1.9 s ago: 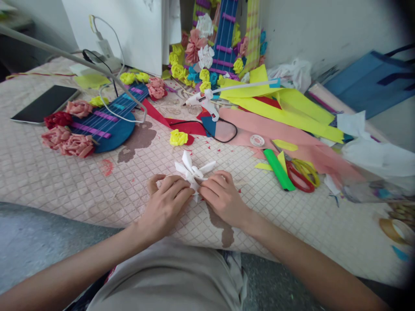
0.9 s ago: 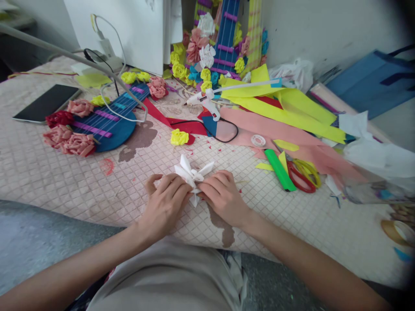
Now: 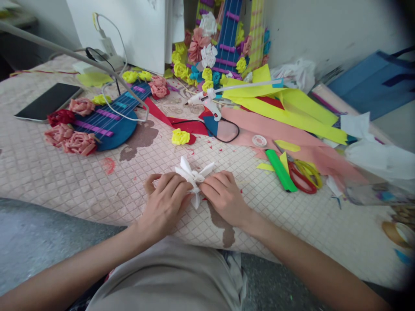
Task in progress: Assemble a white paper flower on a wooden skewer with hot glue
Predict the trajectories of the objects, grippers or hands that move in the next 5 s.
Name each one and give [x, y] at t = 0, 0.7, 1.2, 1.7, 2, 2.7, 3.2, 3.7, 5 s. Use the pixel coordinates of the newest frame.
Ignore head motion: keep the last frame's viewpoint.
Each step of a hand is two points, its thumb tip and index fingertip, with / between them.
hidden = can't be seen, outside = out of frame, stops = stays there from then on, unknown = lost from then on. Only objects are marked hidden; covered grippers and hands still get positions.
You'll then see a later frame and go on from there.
wooden skewer: [199, 190] [202, 188] [198, 188] [196, 189] [196, 189] [195, 188] [195, 189] [211, 188] [242, 160]
right hand: [203, 191]/[199, 192] [197, 200]/[203, 206] [204, 191]/[203, 193] [202, 191]/[200, 193] [200, 191]/[198, 192] [199, 188]/[200, 192] [198, 191]/[198, 192] [222, 189]/[219, 191] [223, 122]/[226, 118]

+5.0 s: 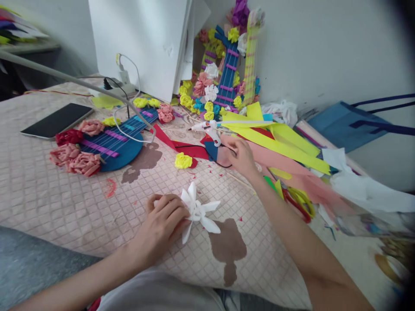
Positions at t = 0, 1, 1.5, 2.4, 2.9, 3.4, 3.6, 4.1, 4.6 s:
white hot glue gun: [209, 129] [222, 168] [231, 200] [224, 201] [230, 201] [229, 156] [217, 133] [203, 130] [204, 128]

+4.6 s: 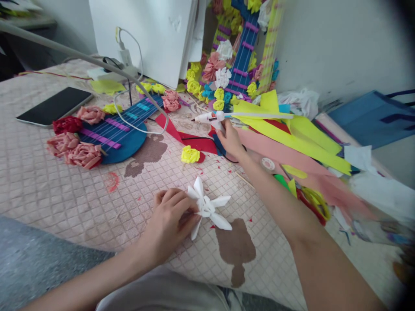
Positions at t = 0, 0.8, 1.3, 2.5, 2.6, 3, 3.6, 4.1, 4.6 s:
left hand: [198, 214]/[197, 215] [197, 214]/[196, 215] [198, 214]/[196, 215] [195, 208]/[196, 203] [195, 209]/[196, 202] [196, 210]/[195, 200] [197, 213]/[197, 201] [194, 210]/[196, 199] [182, 207]/[192, 199]
right hand: [216, 128]/[217, 123] [214, 132]/[218, 119] [216, 199]/[215, 176] [210, 212]/[207, 190] [211, 212]/[207, 189] [210, 212]/[207, 191] [211, 213]/[207, 192] [210, 214]/[206, 192] [222, 203]/[215, 191]

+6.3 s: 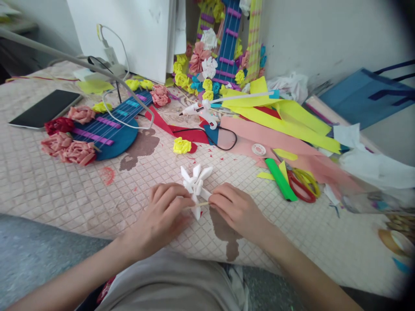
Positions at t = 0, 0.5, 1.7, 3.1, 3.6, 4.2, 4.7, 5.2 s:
wooden skewer: [206, 204] [206, 207] [225, 208] [197, 215] [196, 214] [220, 211] stops
left hand: [185, 212]/[194, 206] [190, 212]/[199, 211] [191, 215]/[196, 215] [191, 213]/[193, 213] [190, 213]/[192, 215] [187, 211]/[189, 212] [187, 212]/[190, 215] [185, 215]/[191, 215]
right hand: [215, 205]/[211, 207] [212, 210]/[208, 212] [203, 213]/[202, 215] [202, 213]/[203, 217] [202, 212]/[200, 215] stops

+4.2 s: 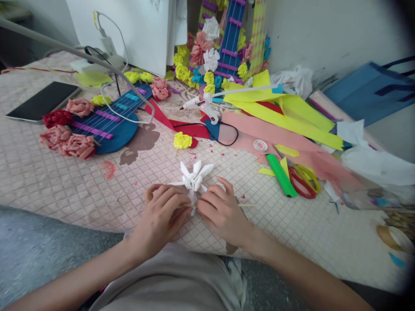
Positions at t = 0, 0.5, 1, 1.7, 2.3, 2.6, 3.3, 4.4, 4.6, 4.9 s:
wooden skewer: [220, 206] [220, 205] [220, 206] [218, 205] [216, 201] [218, 203] [218, 203] [198, 202] [201, 202] [218, 201]
right hand: [201, 208]/[200, 211] [199, 208]/[198, 212] [201, 206]/[198, 211] [201, 207]/[196, 209] [202, 205]/[196, 205] [200, 206]/[197, 205] [201, 205]/[198, 204] [203, 202]/[198, 205] [199, 211]/[203, 212] [196, 213]/[199, 222]

